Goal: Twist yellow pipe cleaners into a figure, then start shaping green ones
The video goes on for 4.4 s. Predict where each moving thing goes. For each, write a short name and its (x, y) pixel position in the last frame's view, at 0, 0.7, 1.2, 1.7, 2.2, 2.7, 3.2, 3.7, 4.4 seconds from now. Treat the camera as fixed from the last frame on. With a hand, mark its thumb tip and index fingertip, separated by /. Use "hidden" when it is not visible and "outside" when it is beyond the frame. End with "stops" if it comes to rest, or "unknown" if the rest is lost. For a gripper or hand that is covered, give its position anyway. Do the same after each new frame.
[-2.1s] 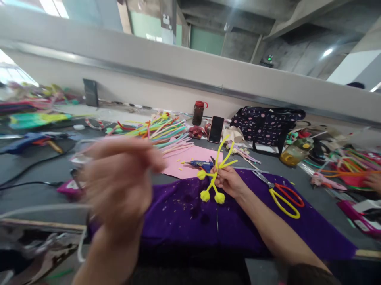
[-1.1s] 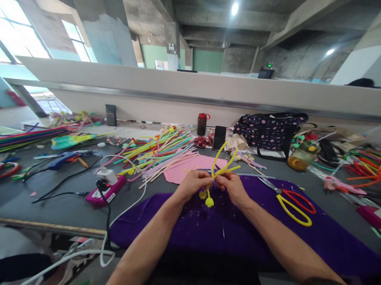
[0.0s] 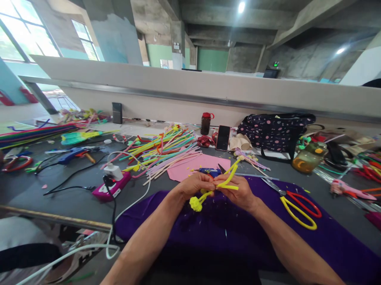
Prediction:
yellow pipe cleaner figure with three ball tips: (215, 188) (218, 188) (215, 181) (216, 186) (217, 184) (218, 184) (213, 177) (218, 186) (220, 185)
left hand: (215, 189)/(214, 191) (216, 187)/(216, 189) (215, 179)/(214, 182) (217, 184)/(215, 186) (217, 187)/(216, 188) (218, 186)/(217, 187) (214, 177)/(211, 183) (217, 185)/(216, 188) (219, 186)/(219, 188)
right hand: (221, 190)/(213, 186) (218, 186)/(222, 191) (219, 181)/(221, 180) (221, 187)/(215, 182) (220, 184)/(222, 189) (221, 183)/(221, 186) (220, 181)/(216, 172) (222, 189)/(217, 184) (221, 185)/(225, 190)

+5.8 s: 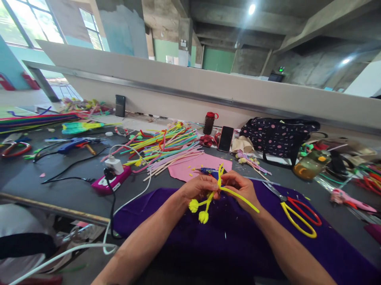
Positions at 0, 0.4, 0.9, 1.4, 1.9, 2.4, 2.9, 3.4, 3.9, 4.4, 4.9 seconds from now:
right hand: (224, 187)/(223, 181) (223, 188)/(222, 183) (222, 197)/(216, 187) (223, 196)/(219, 193) (220, 185)/(225, 192) (225, 185)/(223, 177) (226, 191)/(220, 187) (223, 186)/(225, 193) (227, 178)/(223, 185) (224, 188)/(219, 184) (224, 188)/(220, 188)

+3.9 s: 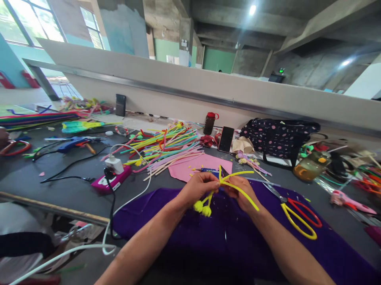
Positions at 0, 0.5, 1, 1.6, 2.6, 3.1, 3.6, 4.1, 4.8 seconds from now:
right hand: (227, 179)/(224, 186) (225, 189)/(220, 184) (225, 189)/(220, 189) (222, 184)/(227, 192) (225, 190)/(221, 186) (222, 187)/(224, 195) (228, 179)/(225, 186) (224, 191)/(220, 189) (223, 187)/(226, 191)

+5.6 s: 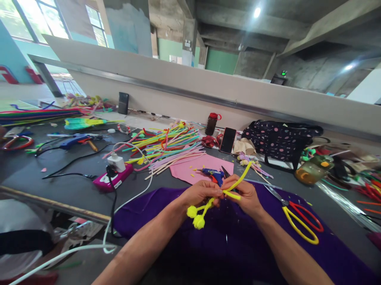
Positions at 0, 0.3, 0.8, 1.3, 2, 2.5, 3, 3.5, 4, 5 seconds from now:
yellow pipe cleaner figure with three ball tips: (223, 192) (223, 189) (224, 185) (221, 191) (226, 188) (221, 187) (222, 191) (225, 189) (222, 187) (219, 185)
left hand: (223, 194)/(221, 198) (223, 191)/(221, 196) (222, 187)/(222, 190) (221, 191)/(221, 198) (221, 192)/(221, 196) (221, 188)/(220, 193) (223, 192)/(220, 197) (221, 192)/(223, 196) (222, 189)/(222, 194) (220, 186)/(221, 184)
right hand: (227, 194)/(222, 190) (224, 190)/(224, 190) (227, 183)/(226, 187) (228, 197)/(221, 187) (224, 190)/(227, 195) (227, 185)/(225, 181) (226, 192)/(224, 189) (224, 190)/(226, 192) (229, 183)/(226, 190) (220, 190)/(222, 196)

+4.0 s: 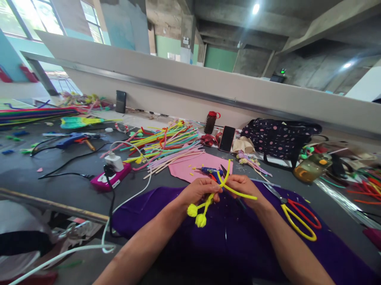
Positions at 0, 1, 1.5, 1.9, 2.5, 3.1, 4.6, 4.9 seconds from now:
yellow pipe cleaner figure with three ball tips: (221, 186) (218, 184) (216, 185) (214, 184) (213, 184) (213, 185) (216, 183) (220, 187)
left hand: (221, 188)/(221, 193) (219, 185)/(220, 183) (217, 181)/(216, 181) (217, 180)/(214, 183) (216, 177)/(215, 180) (215, 176)/(215, 183) (217, 178)/(218, 184) (216, 181)/(216, 186)
right hand: (228, 182)/(225, 188) (219, 188)/(221, 194) (215, 191)/(216, 197) (213, 192)/(213, 196) (214, 193)/(213, 197) (213, 195)/(212, 199) (217, 188)/(215, 194) (222, 193)/(221, 200)

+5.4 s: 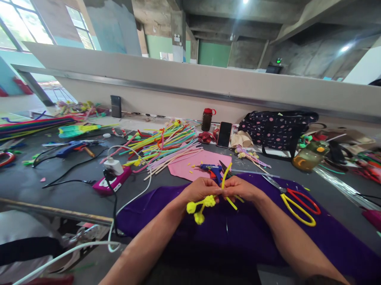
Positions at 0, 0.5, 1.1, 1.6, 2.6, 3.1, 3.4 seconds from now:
yellow pipe cleaner figure with three ball tips: (219, 192) (219, 193) (215, 186) (217, 183) (215, 182) (214, 182) (216, 186)
left hand: (223, 191)/(219, 195) (223, 193)/(219, 194) (219, 185)/(215, 187) (219, 183)/(215, 185) (218, 180)/(214, 184) (217, 183)/(214, 186) (220, 185)/(216, 187)
right hand: (223, 194)/(225, 200) (224, 193)/(228, 197) (223, 188)/(220, 186) (219, 179)/(221, 184) (222, 180)/(223, 174) (224, 185)/(217, 180) (222, 185)/(221, 188)

